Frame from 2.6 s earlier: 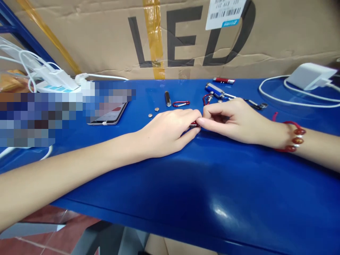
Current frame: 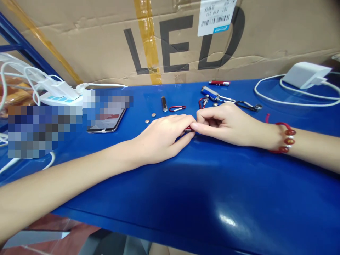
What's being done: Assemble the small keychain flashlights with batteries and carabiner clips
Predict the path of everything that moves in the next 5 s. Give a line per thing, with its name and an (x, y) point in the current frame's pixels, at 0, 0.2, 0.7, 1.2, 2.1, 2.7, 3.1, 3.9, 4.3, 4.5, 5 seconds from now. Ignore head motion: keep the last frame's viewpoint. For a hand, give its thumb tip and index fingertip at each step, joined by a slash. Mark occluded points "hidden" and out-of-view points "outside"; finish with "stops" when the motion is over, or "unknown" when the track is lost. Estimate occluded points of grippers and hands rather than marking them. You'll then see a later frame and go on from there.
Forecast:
right hand: (193, 127)/(211, 132) (193, 127)/(213, 132) (194, 125)/(209, 131) (195, 126)/(210, 131) (195, 126)/(212, 132) (194, 126)/(208, 132) (195, 125)/(208, 131) (196, 126)/(213, 131) (196, 125)/(206, 130) stops

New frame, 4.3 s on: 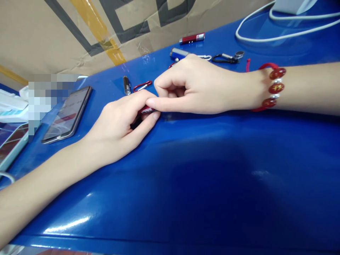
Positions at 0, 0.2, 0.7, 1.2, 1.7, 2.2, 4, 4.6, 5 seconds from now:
red keychain flashlight: (146, 110) (146, 111) (145, 110) (145, 111) (146, 110) (147, 110) (151, 112) (146, 108) (143, 102)
right hand: (150, 103)/(173, 106) (149, 103)/(173, 106) (150, 102)/(172, 105) (151, 102)/(177, 104) (152, 102)/(178, 105) (171, 67)/(180, 107) (181, 105)/(175, 87) (147, 104)/(174, 106) (143, 99)/(160, 101)

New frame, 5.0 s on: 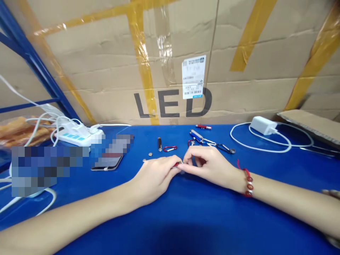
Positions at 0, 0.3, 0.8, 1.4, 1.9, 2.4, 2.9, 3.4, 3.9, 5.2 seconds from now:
red keychain flashlight: (177, 165) (177, 166) (181, 170) (176, 167) (176, 164) (176, 163) (177, 168) (179, 163) (177, 168) (182, 171)
left hand: (180, 167)/(180, 170) (180, 167)/(181, 169) (178, 172)/(180, 174) (176, 168)/(182, 170) (175, 165)/(179, 169) (177, 165)/(177, 172) (180, 170)/(186, 170) (179, 167)/(188, 166) (175, 170)/(185, 166) (179, 177)/(188, 172)
right hand: (180, 166)/(187, 167) (179, 167)/(184, 166) (179, 175)/(193, 172) (172, 169)/(194, 172) (178, 166)/(185, 168) (182, 165)/(177, 162) (182, 171)/(189, 173) (184, 168)/(187, 169) (179, 171)/(189, 174) (184, 177)/(193, 172)

